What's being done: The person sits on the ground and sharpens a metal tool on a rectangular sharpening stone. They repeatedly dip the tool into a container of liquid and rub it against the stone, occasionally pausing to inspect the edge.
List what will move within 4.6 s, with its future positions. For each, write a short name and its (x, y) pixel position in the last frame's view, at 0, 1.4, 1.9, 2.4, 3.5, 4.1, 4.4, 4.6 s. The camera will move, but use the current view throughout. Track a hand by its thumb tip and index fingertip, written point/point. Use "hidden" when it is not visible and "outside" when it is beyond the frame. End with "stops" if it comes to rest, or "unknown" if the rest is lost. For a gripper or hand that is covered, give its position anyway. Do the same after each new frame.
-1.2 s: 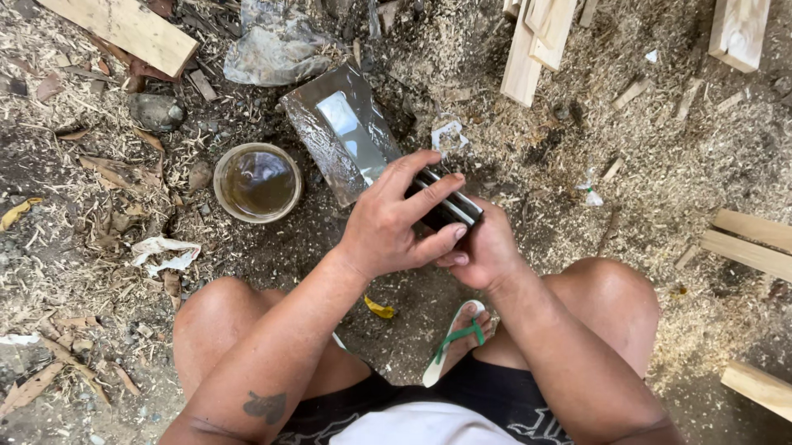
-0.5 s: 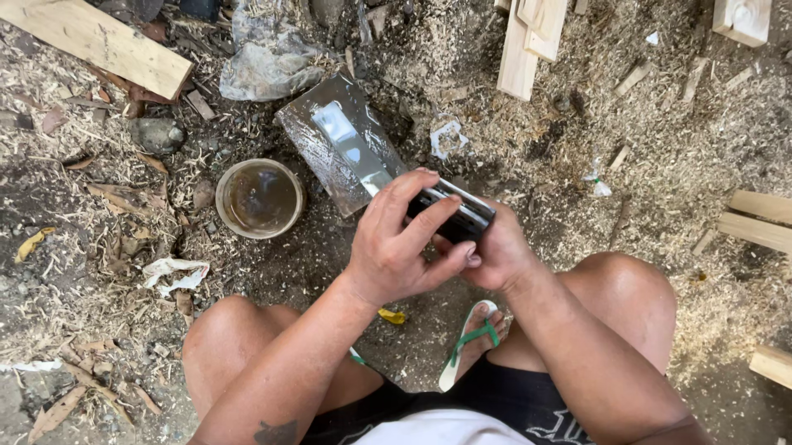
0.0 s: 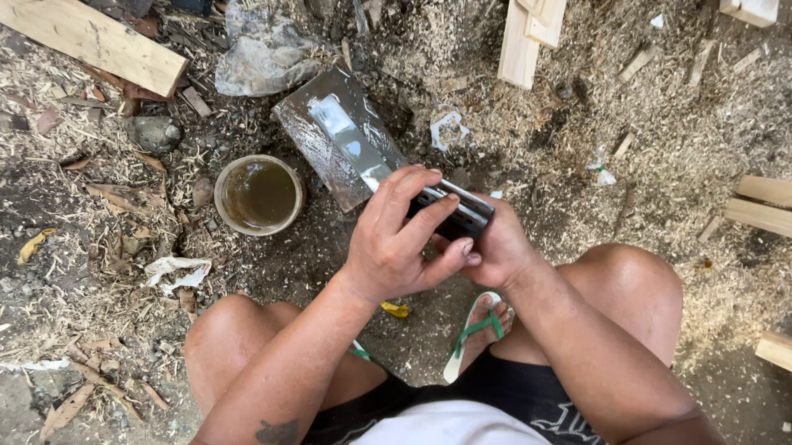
black metal blade tool: (454, 209) (324, 118) (351, 148) (369, 158) (348, 146) (317, 100) (352, 147) (309, 94)
left hand: (468, 239)/(449, 201) (388, 341)/(350, 296) (358, 191)/(332, 163) (384, 206)/(334, 175) (383, 207)/(350, 178) stops
right hand: (467, 193)/(444, 204) (331, 137)/(346, 111) (349, 164)/(367, 132) (364, 168)/(361, 111) (345, 156)/(340, 105) (320, 124)/(322, 68) (348, 159)/(345, 103) (312, 117)/(309, 56)

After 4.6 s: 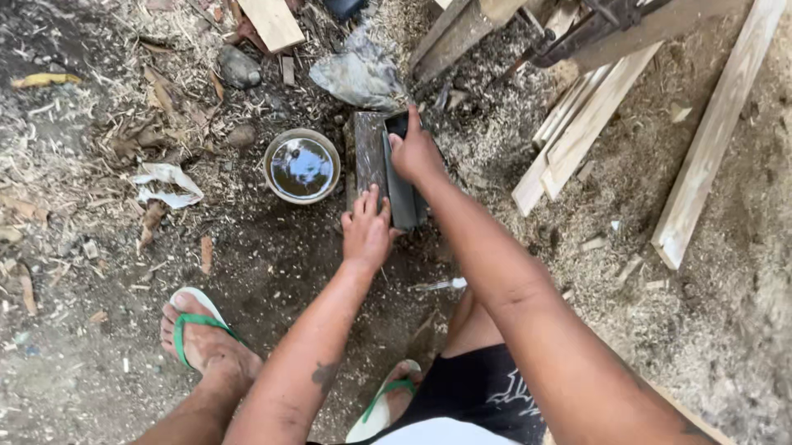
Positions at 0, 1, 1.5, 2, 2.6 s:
black metal blade tool: (398, 125) (406, 117) (398, 125) (397, 128) (400, 166)
left hand: (397, 236)/(385, 199) (400, 232)/(391, 197) (385, 214)/(383, 195) (394, 234)/(385, 201) (387, 221)/(383, 199)
right hand: (390, 141)/(416, 102) (398, 134)/(419, 92) (390, 140)/(410, 98) (393, 144)/(414, 105) (395, 175)/(411, 132)

